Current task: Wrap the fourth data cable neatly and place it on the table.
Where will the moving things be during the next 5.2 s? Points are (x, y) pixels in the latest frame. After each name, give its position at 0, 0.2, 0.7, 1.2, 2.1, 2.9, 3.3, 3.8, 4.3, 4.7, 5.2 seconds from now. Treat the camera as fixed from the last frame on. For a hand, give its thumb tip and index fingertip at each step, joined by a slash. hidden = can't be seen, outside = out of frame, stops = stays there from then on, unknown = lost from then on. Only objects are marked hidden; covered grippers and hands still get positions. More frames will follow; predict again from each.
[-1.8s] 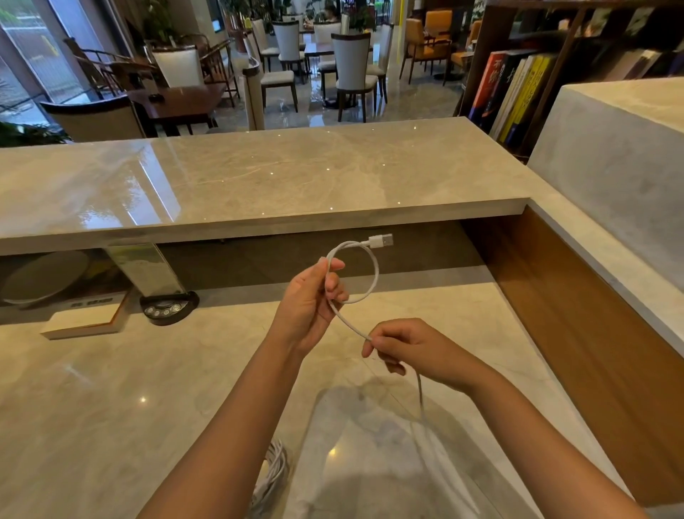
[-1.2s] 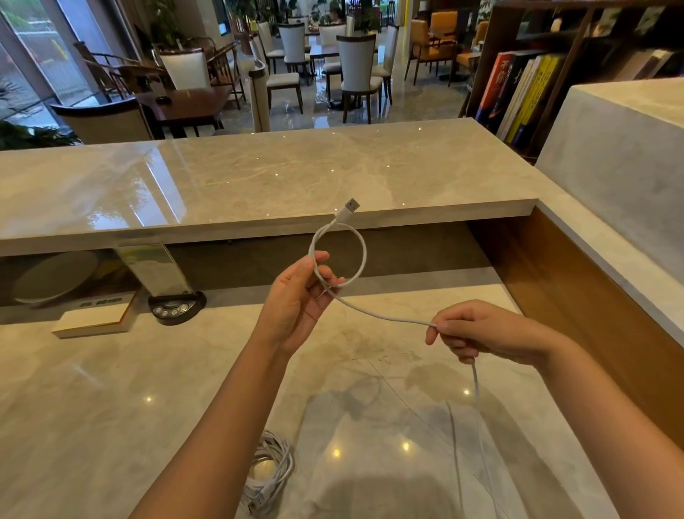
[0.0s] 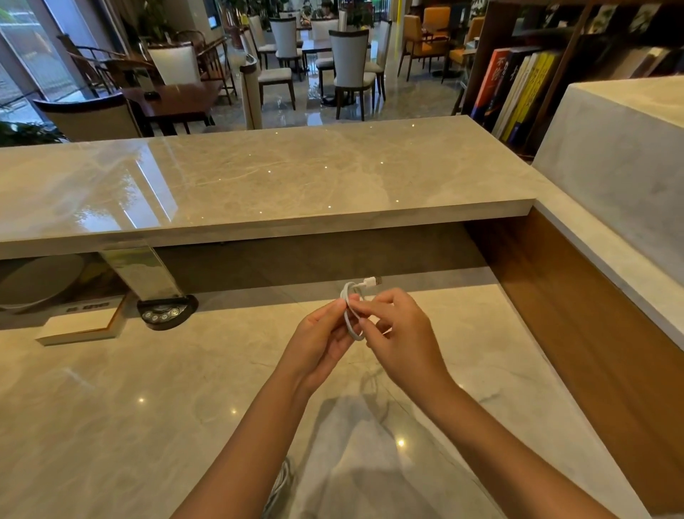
white USB data cable: (354, 306) (357, 293) (349, 307) (341, 320) (348, 309) (345, 297) (370, 313) (368, 326) (372, 328) (388, 334) (387, 353)
left hand: (344, 300)/(365, 295) (338, 297)/(353, 294) (325, 291)/(335, 289) (316, 293)/(327, 297) (336, 299)/(356, 295) (314, 290)/(328, 284) (338, 303)/(352, 301) (342, 312)/(354, 311) (343, 314)/(355, 312) (357, 311)/(376, 319) (363, 320)/(383, 332)
right hand: (356, 319)/(347, 294) (355, 338)/(342, 304) (385, 350)/(380, 367) (433, 336)/(440, 348) (349, 334)/(338, 309) (415, 337)/(415, 338) (419, 316)/(424, 300) (393, 331)/(389, 307) (410, 309)/(403, 306) (435, 305)/(426, 295) (400, 309)/(385, 321)

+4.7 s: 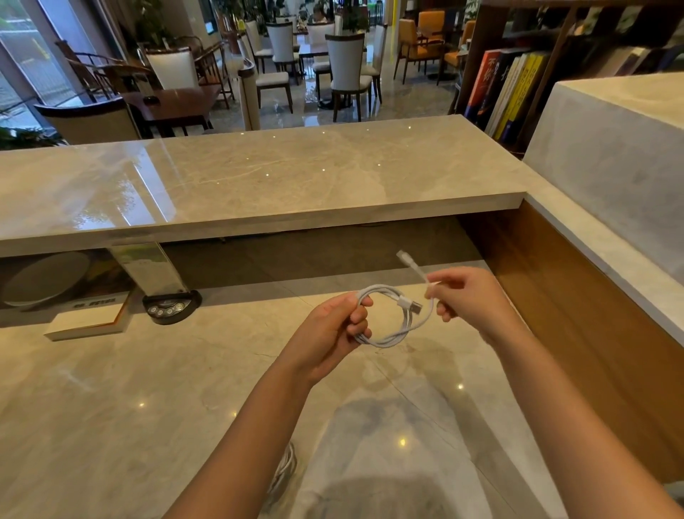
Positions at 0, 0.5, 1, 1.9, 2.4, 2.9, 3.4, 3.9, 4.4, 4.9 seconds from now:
white USB data cable: (386, 316) (384, 332) (388, 332) (366, 333) (332, 353) (261, 413) (262, 448) (260, 452) (260, 446) (260, 446)
left hand: (356, 296)/(374, 302) (362, 305)/(381, 315) (366, 307)/(374, 289) (341, 312)/(352, 299) (312, 341)/(314, 323) (231, 421)/(237, 398) (239, 456)/(237, 435) (240, 453)/(234, 432) (338, 411)/(329, 380) (402, 471)/(387, 422)
right hand: (430, 291)/(422, 282) (396, 293)/(382, 304) (386, 309)/(387, 311) (373, 312)/(369, 306) (347, 331)/(345, 346) (279, 395)/(279, 400) (271, 423)/(271, 425) (268, 421)/(269, 410) (376, 421)/(377, 395) outside/(467, 498)

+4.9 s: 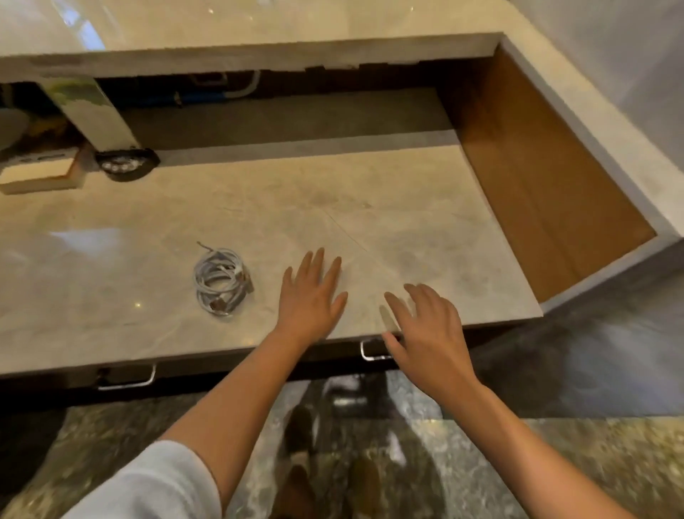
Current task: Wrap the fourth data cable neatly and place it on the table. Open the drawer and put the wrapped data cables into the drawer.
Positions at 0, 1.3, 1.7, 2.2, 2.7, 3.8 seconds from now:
white drawer with wooden front: (390, 345) (401, 375) (406, 394) stops
left hand: (343, 289)/(334, 255) (337, 308)/(323, 271) (337, 309)/(321, 273) (335, 314)/(319, 277) (322, 320)/(314, 279) (320, 320)/(312, 280)
right hand: (386, 335)/(393, 301) (362, 487)/(381, 447) outside/(386, 490) (360, 487)/(350, 463) (301, 264)/(285, 242) (244, 281)/(239, 281)

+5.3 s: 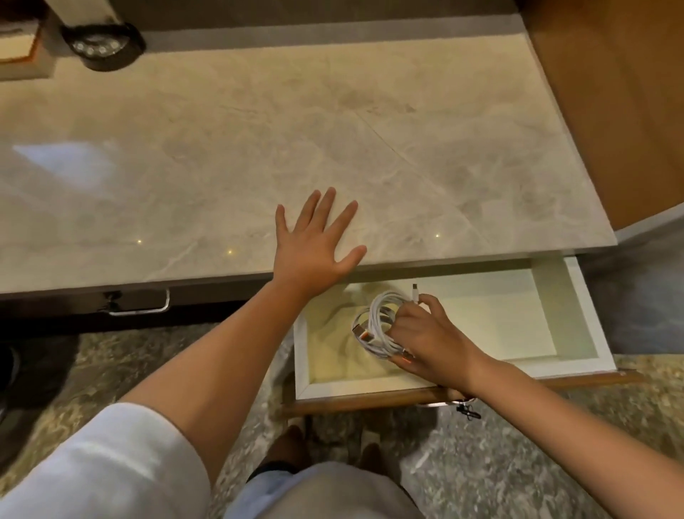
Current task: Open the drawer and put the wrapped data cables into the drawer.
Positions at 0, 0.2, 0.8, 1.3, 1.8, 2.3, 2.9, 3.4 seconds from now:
white USB data cable: (391, 319) (374, 308) (347, 312) (349, 310) (352, 311) (352, 311) hidden hidden
bundle of coiled white cables: (383, 325) (368, 314) (341, 315) (343, 314) (348, 314) (348, 314) hidden hidden
white drawer with wooden front: (454, 330) (454, 330) (454, 330) (454, 330) (450, 330) (447, 323) (441, 284) (423, 282)
right hand: (394, 361)/(399, 349) (381, 349)/(377, 334) (375, 344)/(355, 320) (370, 338)/(367, 330) (410, 422)/(404, 376) (415, 420)/(423, 380) (404, 340)/(412, 296) (393, 313)/(405, 269)

